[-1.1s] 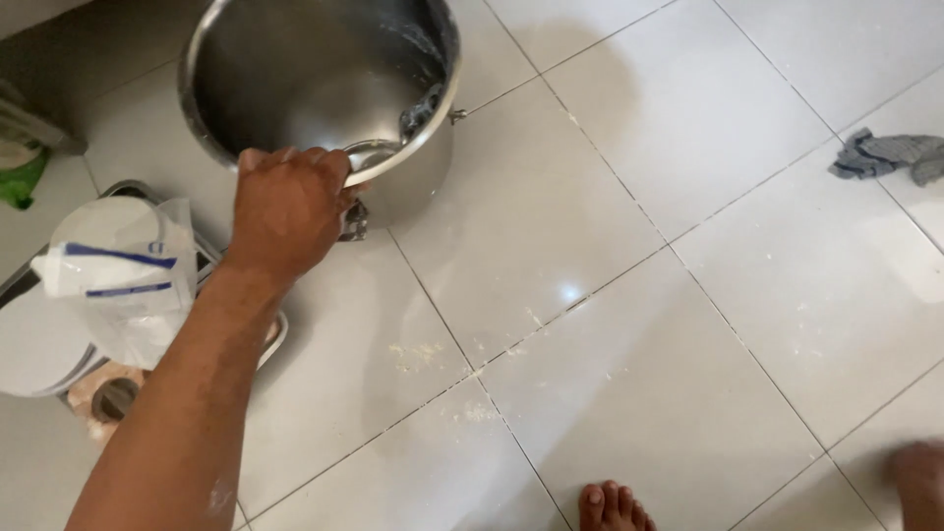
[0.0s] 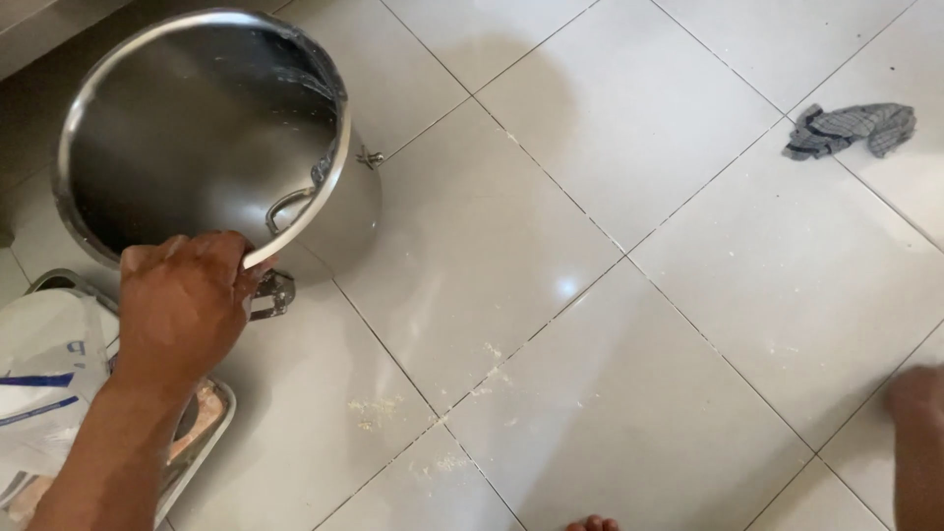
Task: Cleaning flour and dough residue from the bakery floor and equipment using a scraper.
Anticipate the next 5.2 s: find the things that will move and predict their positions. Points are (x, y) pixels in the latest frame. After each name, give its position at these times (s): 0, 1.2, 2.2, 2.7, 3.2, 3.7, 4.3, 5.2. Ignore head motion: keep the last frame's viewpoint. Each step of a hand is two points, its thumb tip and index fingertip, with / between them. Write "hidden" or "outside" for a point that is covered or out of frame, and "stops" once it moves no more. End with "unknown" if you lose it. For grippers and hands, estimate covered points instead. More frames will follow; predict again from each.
white plastic scraper: hidden hidden (603, 149) (475, 122) (454, 185) (503, 140) (519, 139) (363, 320)
left hand: (246, 267)/(226, 282) (258, 254)/(235, 260) outside/(350, 491) (368, 526)/(361, 497) outside/(371, 493) outside/(374, 493) outside/(372, 493) outside

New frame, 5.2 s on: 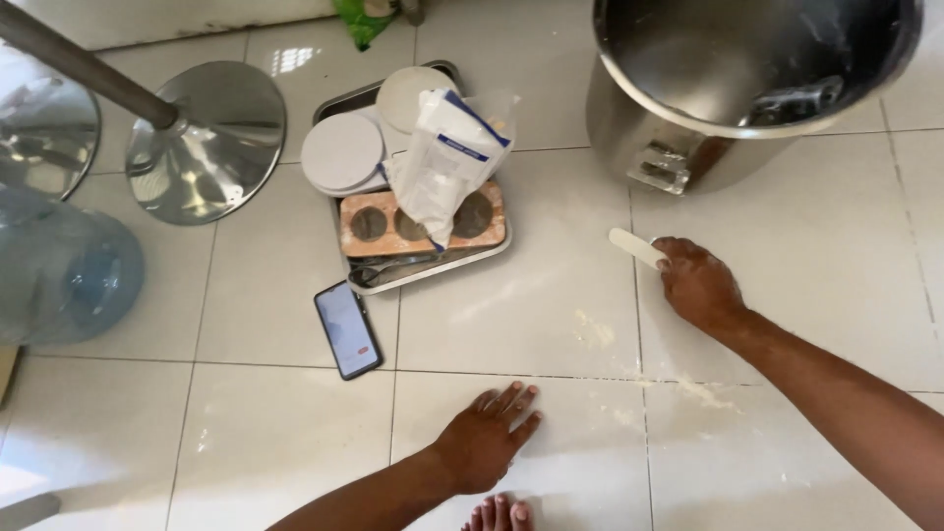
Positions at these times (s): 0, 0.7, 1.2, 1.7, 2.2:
white plastic scraper: (643, 251) (791, 309) (758, 363) (630, 387) (586, 370)
left hand: (505, 451)/(536, 412) (479, 439)/(513, 392) (502, 430)/(529, 378) (505, 422)/(528, 375) (501, 431)/(520, 392)
right hand: (655, 270)/(647, 251) (792, 331)/(787, 305) (761, 390)/(761, 361) (657, 406)/(659, 369) (627, 371)/(606, 340)

